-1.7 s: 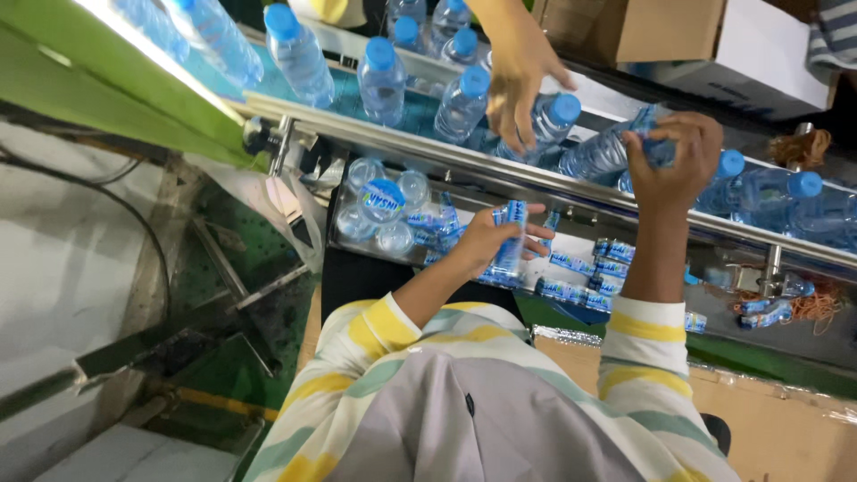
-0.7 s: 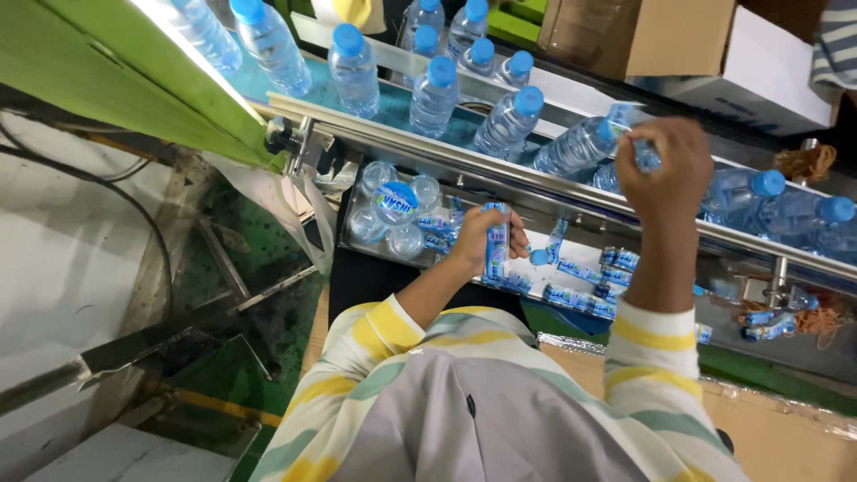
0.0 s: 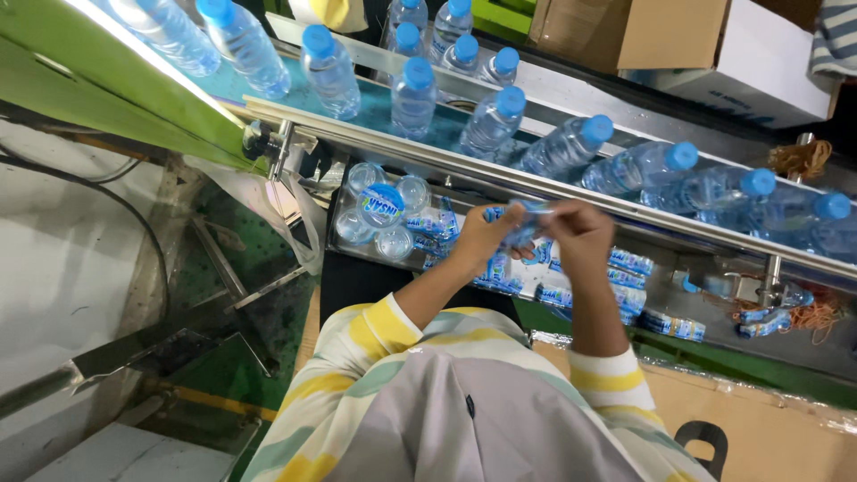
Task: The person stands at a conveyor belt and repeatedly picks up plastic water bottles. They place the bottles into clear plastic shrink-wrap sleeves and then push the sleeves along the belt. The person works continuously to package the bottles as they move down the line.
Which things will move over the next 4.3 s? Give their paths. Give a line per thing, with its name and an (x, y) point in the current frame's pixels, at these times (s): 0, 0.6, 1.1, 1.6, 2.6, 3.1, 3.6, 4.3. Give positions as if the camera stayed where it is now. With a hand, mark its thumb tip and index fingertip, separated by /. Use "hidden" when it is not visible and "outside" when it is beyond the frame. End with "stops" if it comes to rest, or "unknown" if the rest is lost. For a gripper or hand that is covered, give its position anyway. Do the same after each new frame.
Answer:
bundle of blue label sleeves: (506, 228) (495, 250) (500, 254) (505, 254) (522, 258) (528, 263) (529, 247) (486, 240)
single blue label sleeve: (530, 220) (702, 156) hidden hidden hidden hidden hidden hidden
left hand: (524, 205)/(528, 223) (514, 213)/(524, 239) (522, 217)/(528, 242) (526, 220)/(533, 245) (543, 228)/(549, 251) (542, 251)/(565, 239) (558, 236)/(551, 247) (500, 229)/(514, 225)
right hand: (540, 214)/(546, 213) (717, 150)/(714, 162) (733, 184)/(727, 183) (836, 219)/(823, 203) (839, 215)/outside outside unknown

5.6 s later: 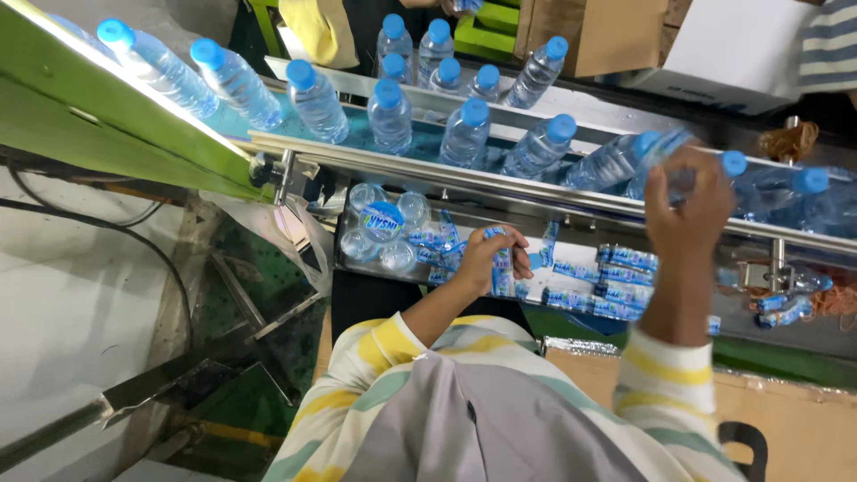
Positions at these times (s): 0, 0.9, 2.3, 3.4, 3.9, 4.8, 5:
bundle of blue label sleeves: (502, 260) (508, 240) (495, 250) (492, 251) (494, 240) (479, 244) (483, 229)
left hand: (516, 238)/(523, 249) (530, 219)/(516, 236) (514, 217)/(521, 233) (505, 211)/(520, 231) (518, 218)/(521, 214) (490, 233)/(504, 216) (496, 213)/(502, 199)
right hand: (654, 169)/(658, 170) (528, 238)/(542, 223) (547, 213)/(552, 215) (571, 172)/(580, 178) (558, 161)/(629, 107) (526, 128)/(534, 124) (524, 155)/(567, 106)

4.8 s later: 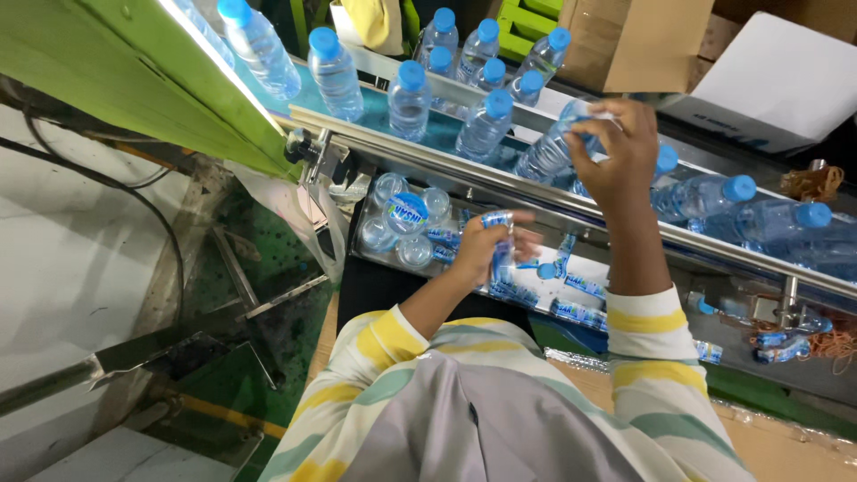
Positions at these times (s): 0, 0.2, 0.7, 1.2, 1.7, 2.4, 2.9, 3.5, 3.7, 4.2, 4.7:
bundle of blue label sleeves: (501, 244) (509, 229) (504, 242) (509, 219) (501, 234) (515, 228) (505, 229) (499, 240) (498, 237) (512, 232) (504, 235)
single blue label sleeve: hidden hidden hidden hidden hidden hidden hidden (589, 159) (588, 132) hidden hidden
left hand: (515, 234)/(529, 219) (524, 215)/(531, 201) (518, 204)/(531, 226) (529, 204)/(533, 204) (515, 209)/(525, 229) (537, 212)/(528, 226) (520, 221)/(528, 196) (516, 204)/(528, 217) (512, 225)/(525, 213) (536, 212)/(523, 227) (515, 235)/(528, 210)
right hand: (567, 133)/(576, 131) (559, 161)/(611, 116) (586, 164)/(596, 169) (576, 162)/(664, 125) (622, 157)/(627, 155) (541, 223)/(549, 221) (553, 145)/(597, 106) (574, 169)/(593, 167) (570, 141)/(591, 136) (531, 224)/(542, 224) (599, 149)/(630, 131)

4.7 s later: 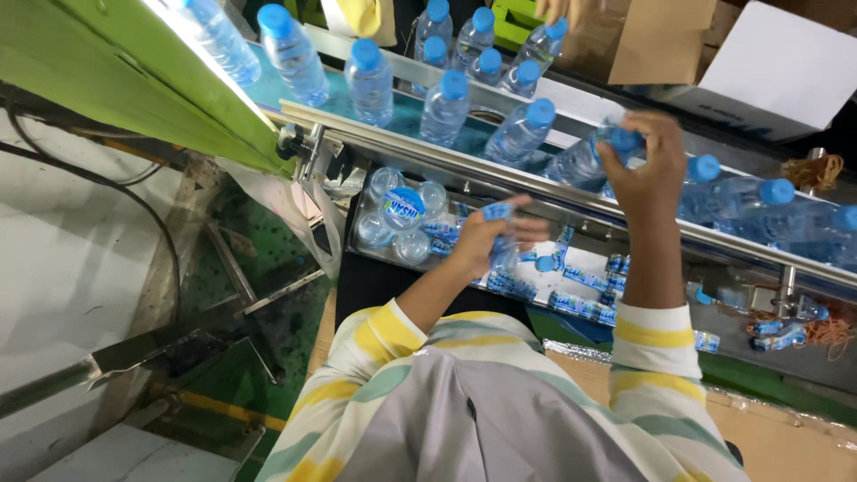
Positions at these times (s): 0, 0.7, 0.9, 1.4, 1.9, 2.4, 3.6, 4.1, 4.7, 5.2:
bundle of blue label sleeves: (502, 233) (496, 231) (487, 242) (494, 225) (494, 230) (494, 231) (522, 231) (525, 235) (520, 242) (544, 232)
single blue label sleeve: hidden (562, 188) (568, 112) hidden hidden hidden hidden hidden hidden hidden
left hand: (513, 233)/(526, 207) (511, 205)/(518, 225) (498, 225)/(515, 215) (514, 206)/(498, 221) (510, 201)/(500, 221) (505, 230)/(513, 201) (549, 206)/(547, 227) (541, 219)/(549, 228) (530, 235)/(548, 231) (563, 227)/(559, 228)
right hand: (597, 146)/(629, 127) (581, 184)/(583, 188) (563, 129)/(570, 132) (526, 213)/(564, 199) (511, 224)/(514, 220) (547, 129)/(567, 110) (629, 188)/(629, 205) (620, 181)/(714, 140) (681, 173)/(691, 177) (662, 185)/(779, 147)

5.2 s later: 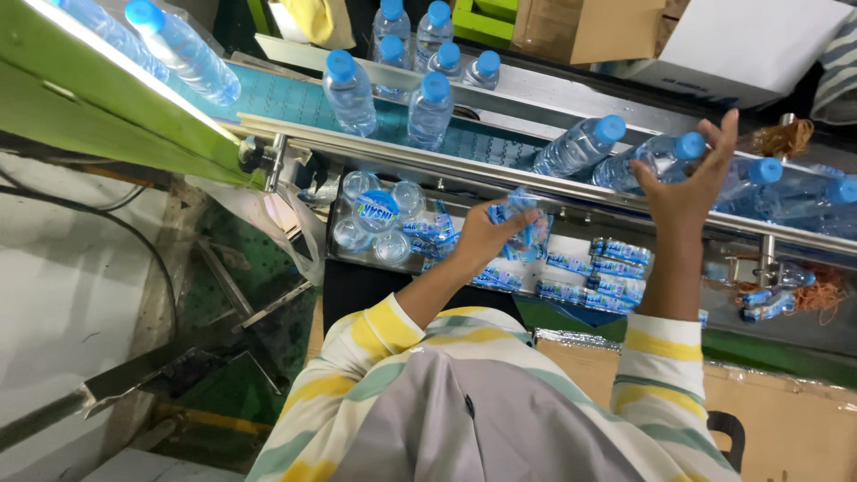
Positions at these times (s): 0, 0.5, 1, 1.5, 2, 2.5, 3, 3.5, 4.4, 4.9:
bundle of blue label sleeves: (517, 222) (524, 229) (536, 233) (505, 226) (483, 218) (474, 215) (470, 216) (482, 217) hidden hidden
left hand: (534, 216)/(532, 216) (540, 221)/(536, 225) (562, 221)/(556, 238) (528, 206)/(525, 222) (491, 204)/(499, 183) (495, 198)/(497, 212) (479, 200)/(493, 198) (500, 196)/(497, 221) (363, 279)/(382, 270) (527, 279)/(532, 275)
right hand: (633, 164)/(742, 117) (675, 175)/(794, 162) (594, 226)/(592, 223) (577, 177)/(576, 189) (550, 144)/(626, 87) (506, 196)/(519, 197) (513, 145)/(564, 80) (525, 193)/(567, 179) unknown

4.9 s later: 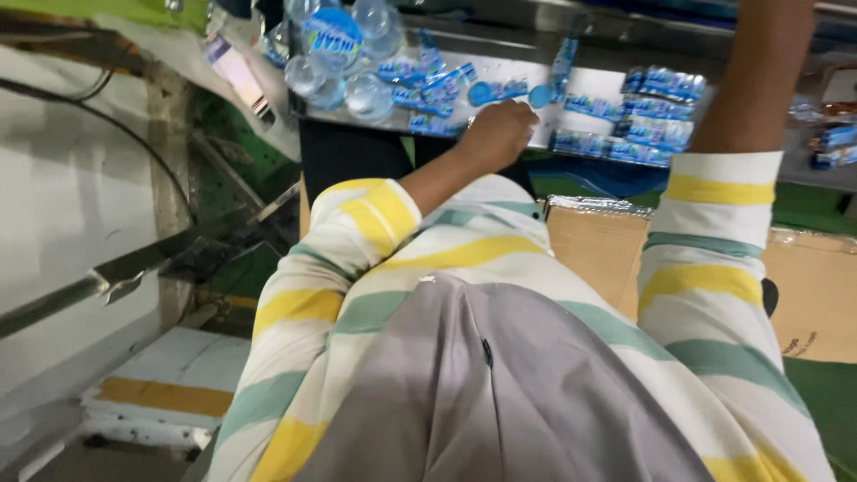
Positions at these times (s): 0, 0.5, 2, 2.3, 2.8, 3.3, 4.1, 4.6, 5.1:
bundle of blue label sleeves: (580, 143) (586, 155) (528, 37) (542, 50) (604, 66) (595, 74) (623, 57) (619, 43) (615, 28)
single blue label sleeve: hidden hidden (563, 36) (592, 44) outside hidden hidden hidden hidden
left hand: (532, 131)/(539, 125) (568, 151)/(562, 144) (577, 27)/(554, 40) (594, 43)/(577, 50) (622, 65)/(637, 76) (602, 82)/(625, 90) (662, 32)/(649, 59) (648, 25)/(660, 31) (647, 10)/(601, 46)

